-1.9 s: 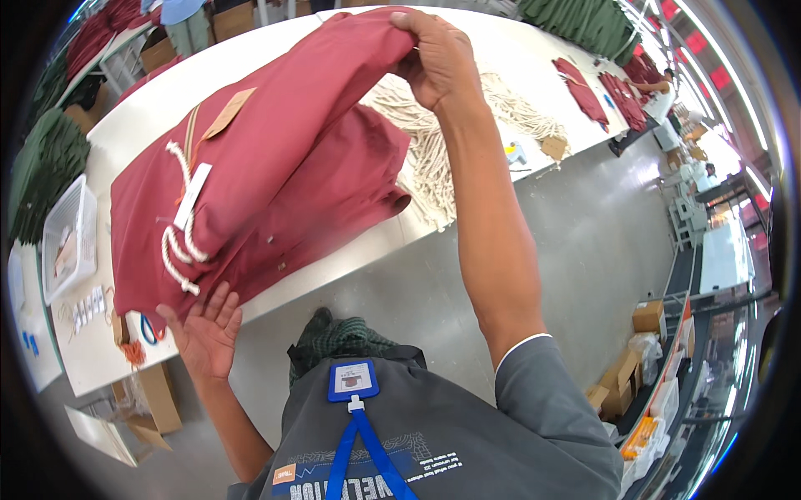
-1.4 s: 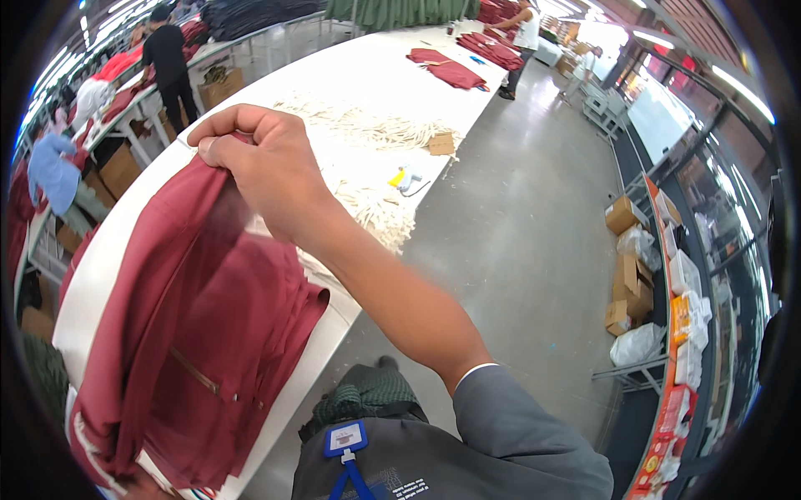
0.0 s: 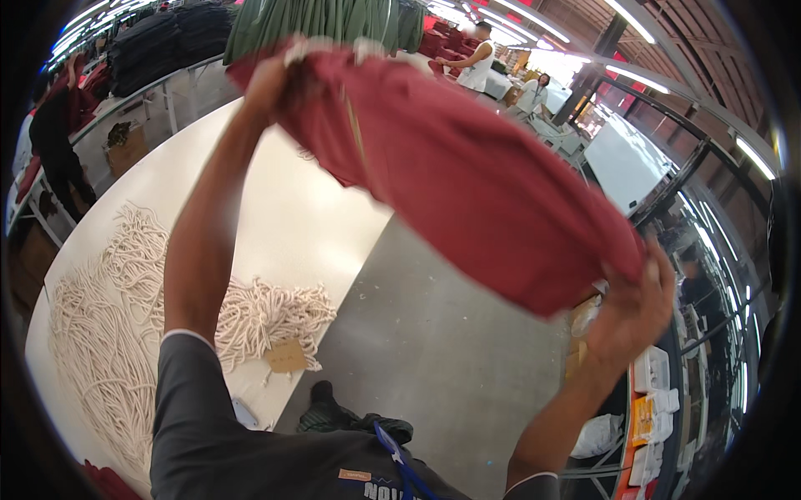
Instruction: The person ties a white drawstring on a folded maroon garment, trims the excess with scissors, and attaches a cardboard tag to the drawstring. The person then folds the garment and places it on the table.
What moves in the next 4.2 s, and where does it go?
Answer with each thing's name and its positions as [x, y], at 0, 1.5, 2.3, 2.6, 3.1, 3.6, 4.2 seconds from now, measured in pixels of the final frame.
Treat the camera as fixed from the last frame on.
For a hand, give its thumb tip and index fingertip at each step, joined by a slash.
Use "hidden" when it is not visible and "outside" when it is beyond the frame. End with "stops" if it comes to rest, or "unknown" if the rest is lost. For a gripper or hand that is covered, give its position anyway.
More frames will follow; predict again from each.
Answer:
maroon garment with white drawstring: [463, 175] [343, 150] stops
right hand: [654, 267]/[649, 239] [364, 477]/[369, 477] unknown

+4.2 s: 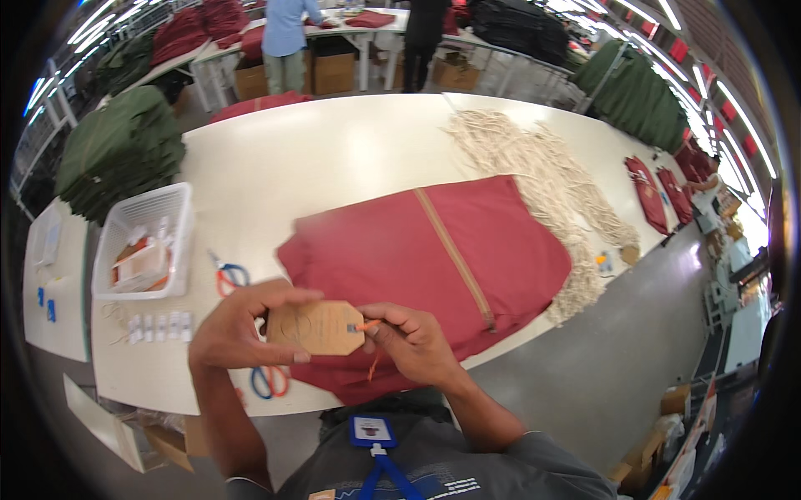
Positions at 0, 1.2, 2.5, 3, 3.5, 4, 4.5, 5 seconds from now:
maroon garment with tan zipper: [419, 265] [426, 275] [418, 283] [414, 281] [408, 282] stops
cardboard tag with orange string: [315, 327] [450, 253] [449, 259] [450, 262] [461, 284] [456, 304] [488, 299] [494, 312]
left hand: [307, 360]/[319, 299] [476, 334]/[471, 335] [479, 327]/[477, 326] [480, 326]/[478, 330] [473, 373]/[474, 371] [481, 362]/[473, 359] [485, 354]/[483, 357] [480, 358]/[483, 363]
right hand: [368, 325]/[349, 299] [491, 296]/[484, 295] [488, 314]/[488, 309] [490, 311]/[483, 308] [482, 296]/[473, 287] [465, 301]/[456, 279] [496, 291]/[487, 291] [500, 306]/[496, 307]

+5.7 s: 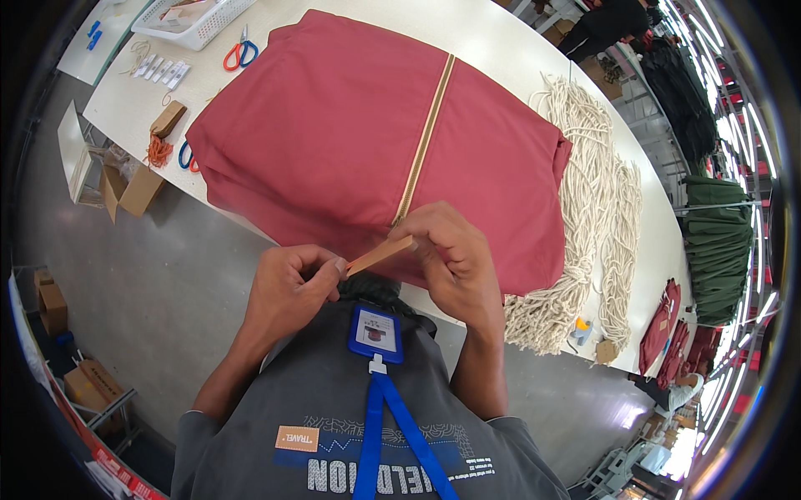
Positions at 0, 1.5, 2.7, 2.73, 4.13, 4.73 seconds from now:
cardboard tag with orange string: [379, 255] [382, 242] [426, 228] [427, 228] [374, 225] [376, 242]
left hand: [338, 259]/[341, 275] [344, 283]/[337, 283] [316, 261]/[327, 275] [314, 262]/[323, 275] [293, 240]/[329, 208] [338, 265]/[350, 242]
right hand: [416, 236]/[402, 235] [411, 236]/[400, 232] [432, 220]/[422, 215] [433, 220]/[423, 215] [417, 236]/[403, 212] [388, 246]/[378, 233]

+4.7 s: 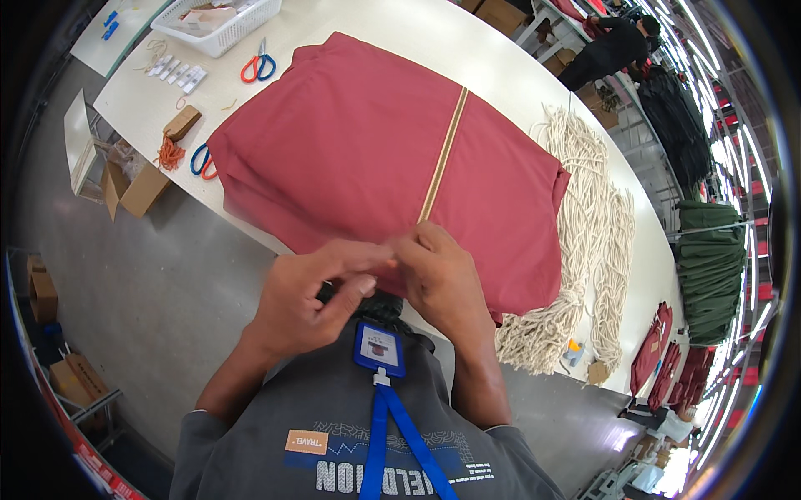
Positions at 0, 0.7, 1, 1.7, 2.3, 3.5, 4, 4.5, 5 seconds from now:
maroon garment with tan zipper: [388, 167] [388, 167] [388, 167] [388, 167] [393, 169] [400, 171] [401, 173] [404, 170] [403, 181]
cardboard tag with orange string: [390, 260] [351, 305] [352, 361] [392, 136] stops
left hand: [361, 278]/[374, 257] [343, 315]/[349, 303] [328, 375]/[339, 366] [399, 160]/[406, 124] [381, 241]/[384, 236] [411, 199]/[425, 189] [435, 196]/[440, 192] [426, 208]/[433, 203] [402, 252]/[417, 233]
right hand: [403, 263]/[395, 251] [441, 257]/[434, 246] [452, 258]/[447, 249] [423, 282]/[436, 249] [420, 284]/[411, 269] [445, 208]/[447, 212] [452, 221]/[466, 212] [456, 235]/[469, 217] [425, 262]/[435, 243]

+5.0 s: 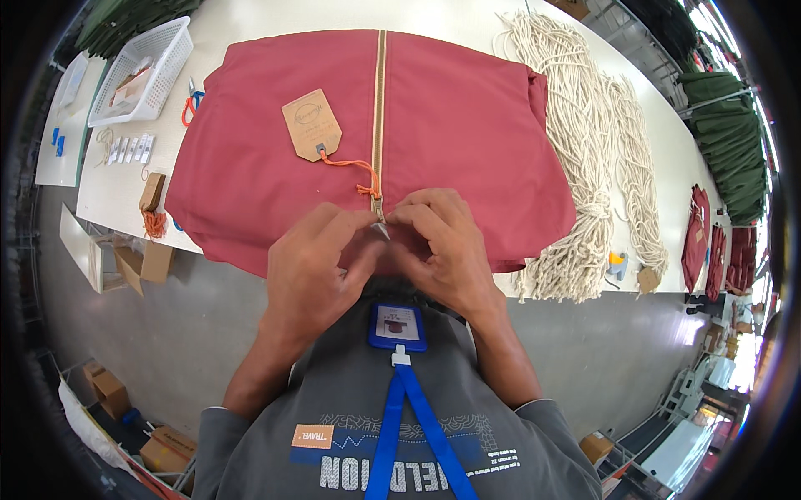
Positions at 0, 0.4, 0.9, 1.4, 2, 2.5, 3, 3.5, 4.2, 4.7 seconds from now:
maroon garment with tan zipper: [372, 150] [375, 149] [374, 152] [378, 148] [410, 156] [401, 141] [393, 150] [351, 147] [290, 133] [290, 133]
blue and yellow tagging gun: [617, 264] [617, 264] [617, 264] [617, 264] [617, 264] [605, 267] [608, 271] [629, 288] [622, 336] [580, 411]
left hand: [365, 240]/[370, 217] [369, 250]/[368, 238] [366, 245]/[372, 232] [372, 237]/[366, 231] [346, 237]/[343, 232] [335, 245]/[332, 243] [342, 251]/[334, 243] [383, 203]/[385, 188] [256, 205]/[265, 200] [143, 160]/[139, 155]
right hand: [398, 239]/[397, 218] [401, 243]/[401, 224] [406, 243]/[405, 224] [398, 243]/[402, 229] [615, 243]/[616, 242] [604, 270]/[606, 279] [607, 261]/[605, 271] [638, 286]/[642, 282] [610, 339]/[642, 349] [584, 449]/[618, 415]

